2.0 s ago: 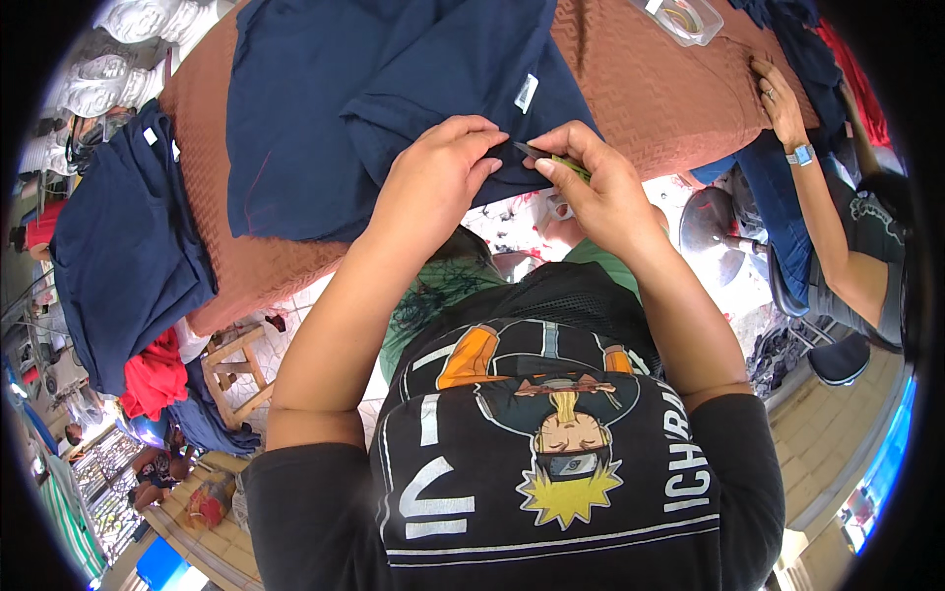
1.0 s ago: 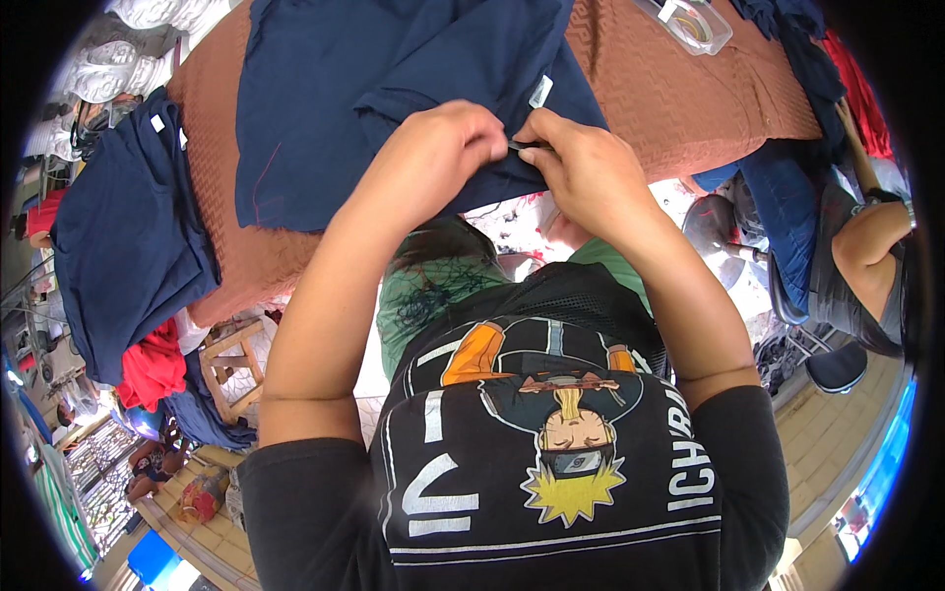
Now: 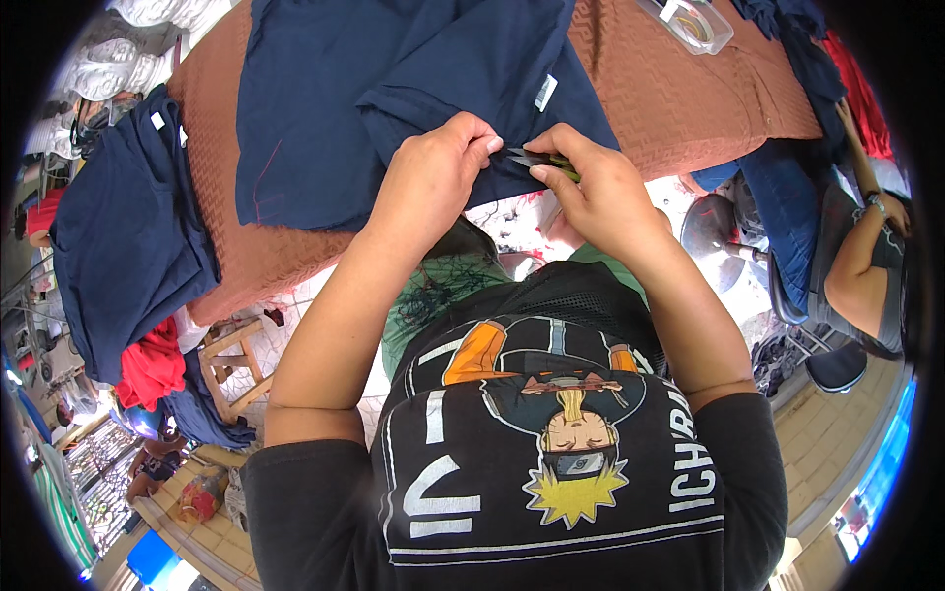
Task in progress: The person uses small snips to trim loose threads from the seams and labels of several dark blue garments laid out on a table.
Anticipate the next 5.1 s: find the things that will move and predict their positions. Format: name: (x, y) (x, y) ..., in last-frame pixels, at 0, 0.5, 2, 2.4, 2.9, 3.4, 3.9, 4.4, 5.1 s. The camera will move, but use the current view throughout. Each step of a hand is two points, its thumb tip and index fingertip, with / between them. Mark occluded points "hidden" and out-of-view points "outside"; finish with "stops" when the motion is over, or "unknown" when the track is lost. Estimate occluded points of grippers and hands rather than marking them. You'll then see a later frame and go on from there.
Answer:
dark blue garment: (416, 96) (416, 95) (418, 90) (425, 87) (424, 63) (423, 76) stops
small yellow-green thread snips: (543, 160) (561, 145) (558, 154) (582, 137) (633, 144) (629, 141) (643, 117) (595, 119) (600, 120)
left hand: (492, 139)/(486, 140) (505, 164)/(507, 151) (507, 129)/(500, 122) (496, 216)/(473, 219) (467, 94)/(461, 79) (542, 134)/(535, 123) (532, 137)/(535, 113) (551, 131)/(548, 116) (535, 122)/(535, 113)
right hand: (537, 169)/(540, 151) (552, 149)/(552, 135) (549, 157)/(554, 145) (570, 155)/(575, 130) (605, 148)/(607, 143) (599, 140)/(601, 137) (611, 119)/(624, 91) (576, 124)/(581, 102) (580, 127)/(583, 102)

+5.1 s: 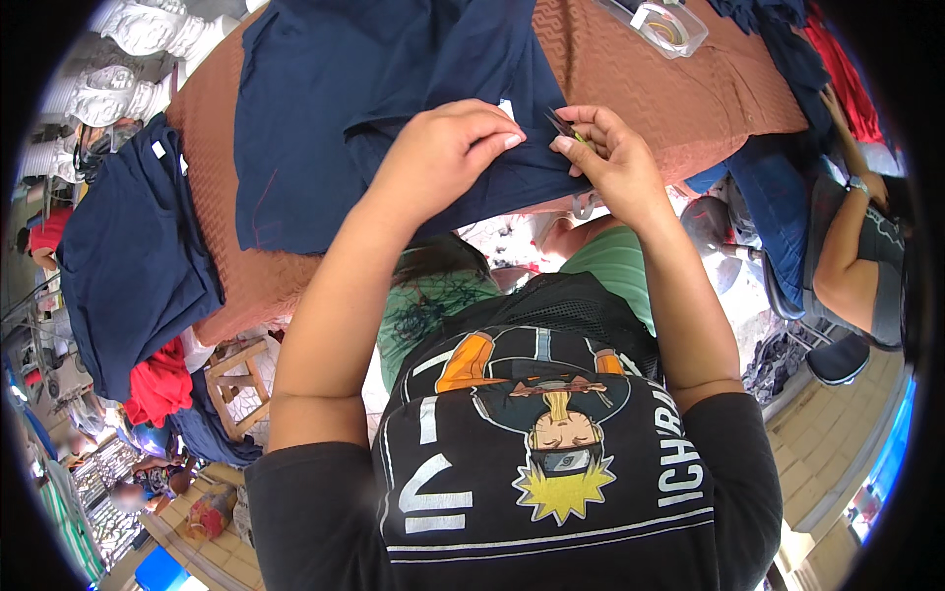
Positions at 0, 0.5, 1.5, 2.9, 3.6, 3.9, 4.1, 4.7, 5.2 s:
dark blue garment: (396, 106) (399, 102) (384, 92) (392, 90) (392, 90) (395, 91) (389, 89) stops
small yellow-green thread snips: (574, 134) (574, 133) (560, 138) (581, 127) (573, 139) (571, 143) (560, 132) (583, 164) (584, 167)
left hand: (509, 142)/(509, 133) (478, 162)/(469, 162) (502, 121)/(497, 114) (493, 192)/(500, 180) (456, 243)/(450, 233) (492, 139)/(493, 120) (491, 131)/(492, 114) (516, 150)/(519, 130) (516, 149)/(520, 128)
right hand: (555, 143)/(559, 117) (555, 143)/(559, 119) (539, 144)/(538, 130) (559, 138)/(564, 113) (554, 147)/(559, 123) (549, 149)/(554, 126) (541, 142)/(544, 116) (576, 178)/(572, 145) (570, 181)/(568, 146)

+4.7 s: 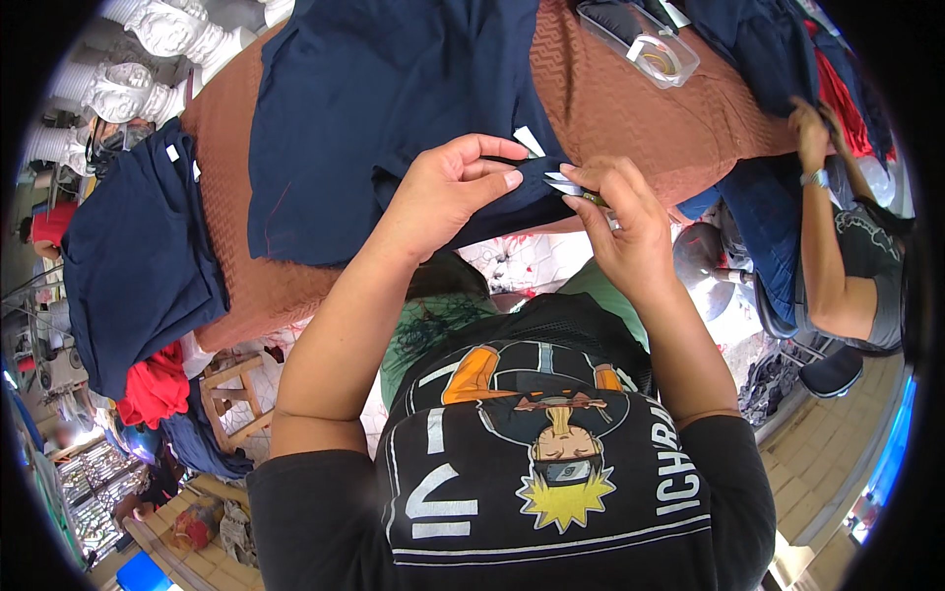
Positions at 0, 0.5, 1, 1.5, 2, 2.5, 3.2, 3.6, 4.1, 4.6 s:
dark blue garment: (402, 118) (400, 115) (440, 115) (457, 101) (440, 126) (442, 126) (439, 131) (446, 134) stops
small yellow-green thread snips: (579, 189) (580, 191) (731, 169) (736, 119) (713, 126) (484, 176) (478, 181) (486, 192) (473, 189) (503, 180)
left hand: (518, 176)/(521, 157) (518, 175)/(521, 156) (465, 194)/(481, 152) (310, 217)/(302, 177) (363, 261)/(359, 244) (427, 191)/(427, 178) (447, 229)/(439, 214) (448, 230)/(440, 221) (408, 258)/(411, 255) (400, 261)/(390, 241)
right hand: (572, 202)/(569, 172) (566, 205)/(565, 172) (686, 172)/(708, 158) (695, 99)/(687, 71) (687, 117)/(688, 107) (473, 188)/(475, 164) (472, 191)/(469, 176) (474, 202)/(475, 187) (469, 195)/(465, 179) (490, 194)/(490, 170)

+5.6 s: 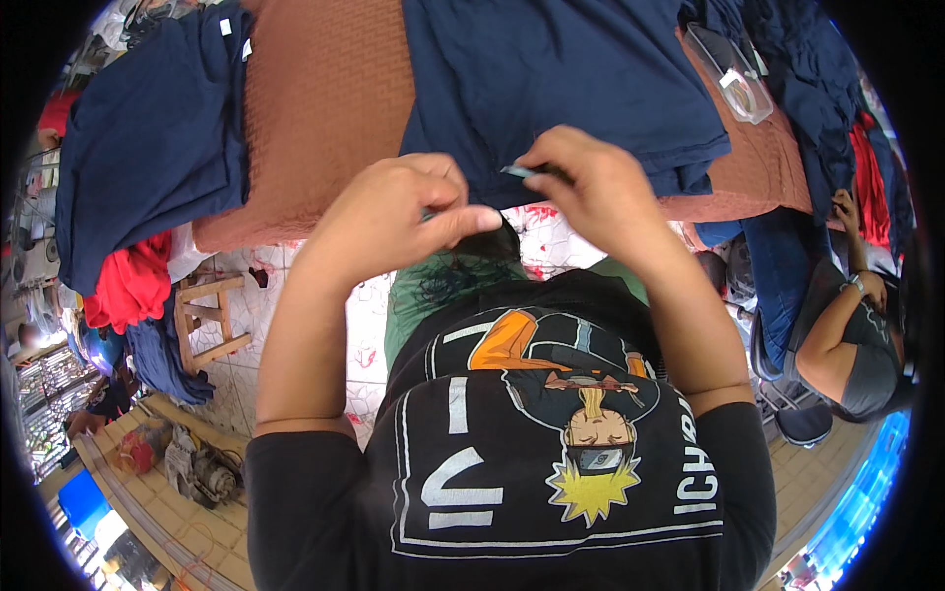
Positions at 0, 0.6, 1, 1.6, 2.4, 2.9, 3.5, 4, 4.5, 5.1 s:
dark blue garment: (549, 92) (542, 69) (545, 65) (547, 79) (553, 75) (552, 76) outside outside (476, 44) (467, 72)
small yellow-green thread snips: (536, 173) (692, 135) (673, 99) (547, 146) (546, 148) (635, 120) (861, 136) (783, 116) (675, 111) (632, 121)
left hand: (472, 214)/(458, 188) (379, 111)/(400, 113) (439, 108)/(435, 90) (487, 146)/(485, 137) (482, 173)/(476, 170) (430, 121)/(418, 84) (348, 53)/(316, 34) (476, 138)/(465, 102) (245, 180)/(252, 161) (592, 149)/(588, 128)
right hand: (535, 179)/(535, 160) (657, 140)/(659, 135) (630, 96)/(641, 82) (533, 151)/(539, 139) (538, 157)/(543, 138) (616, 127)/(630, 109) (839, 125)/(836, 110) outside (658, 109)/(661, 124) (614, 123)/(620, 111)

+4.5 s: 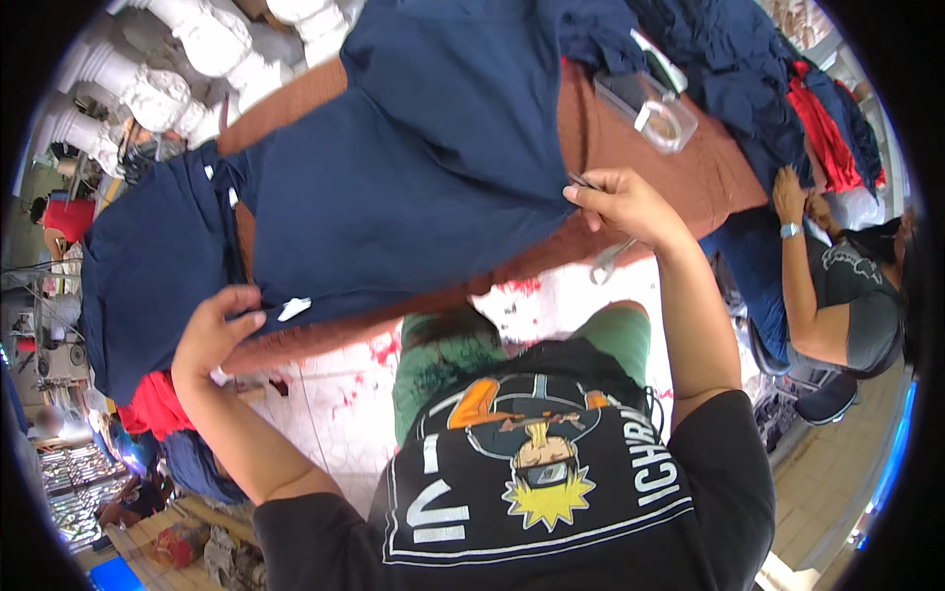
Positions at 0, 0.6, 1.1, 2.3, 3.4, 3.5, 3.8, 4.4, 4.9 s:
dark blue garment: (406, 185) (407, 206) (415, 211) (422, 209) (408, 215) (408, 215) (406, 216) (448, 212) (419, 222)
small yellow-green thread snips: (586, 183) (561, 199) (584, 249) (599, 236) (571, 228) (571, 228) (570, 228) (614, 220) (566, 223)
left hand: (257, 316)/(260, 299) (529, 239)/(521, 221) (517, 216)/(518, 198) (559, 259)/(572, 217) (549, 199)/(538, 215) (550, 200)/(538, 215) (551, 202)/(536, 216) (513, 243)/(516, 257) (524, 266)/(531, 219)
right hand: (568, 189)/(579, 198) (545, 207)/(550, 193) (566, 252)/(574, 244) (575, 234)/(576, 234) (569, 234)/(568, 221) (568, 235)/(566, 221) (562, 232)/(560, 219) (600, 229)/(601, 204) (552, 229)/(547, 212)

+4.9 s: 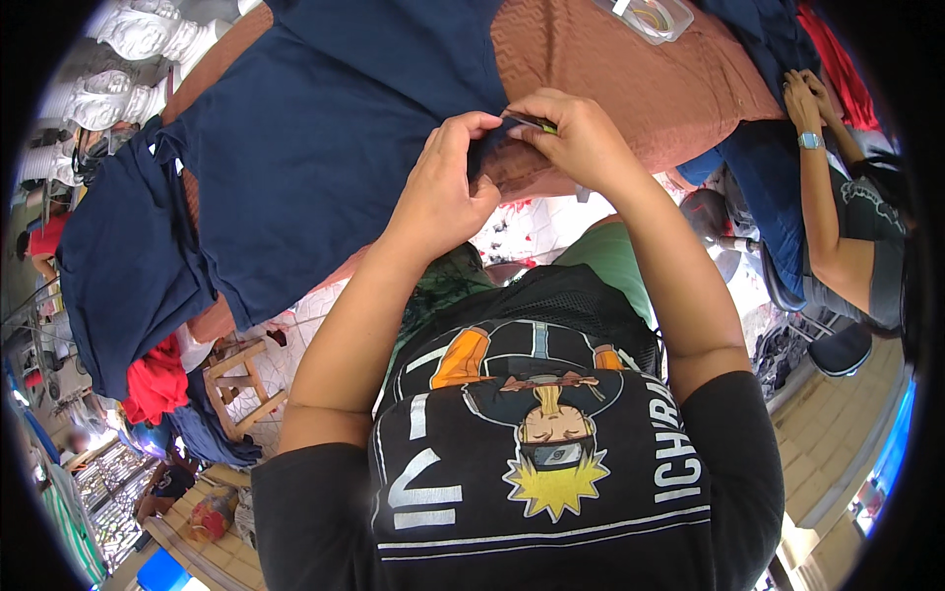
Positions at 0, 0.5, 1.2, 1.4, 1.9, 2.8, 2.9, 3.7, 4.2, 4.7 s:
dark blue garment: (340, 145) (339, 137) (340, 130) (335, 114) (341, 129) (328, 130) (329, 132) (328, 136) stops
small yellow-green thread snips: (534, 123) (540, 110) (531, 142) (570, 124) (547, 150) (541, 120) (541, 120) (528, 146) stops
left hand: (485, 177)/(486, 121) (496, 130)/(490, 117) (482, 125)/(483, 136) (460, 219)/(457, 218) (501, 163)/(493, 135) (453, 125)/(458, 123) (480, 163)/(469, 139) (476, 126)/(482, 132) stops
right hand: (517, 132)/(510, 112) (506, 115)/(519, 123) (527, 153)/(528, 133) (559, 134)/(561, 112) (522, 158)/(515, 121) (506, 124)/(523, 129) (506, 124)/(523, 128) (519, 159)/(517, 138) (518, 161)/(513, 141) (527, 163)/(514, 142)

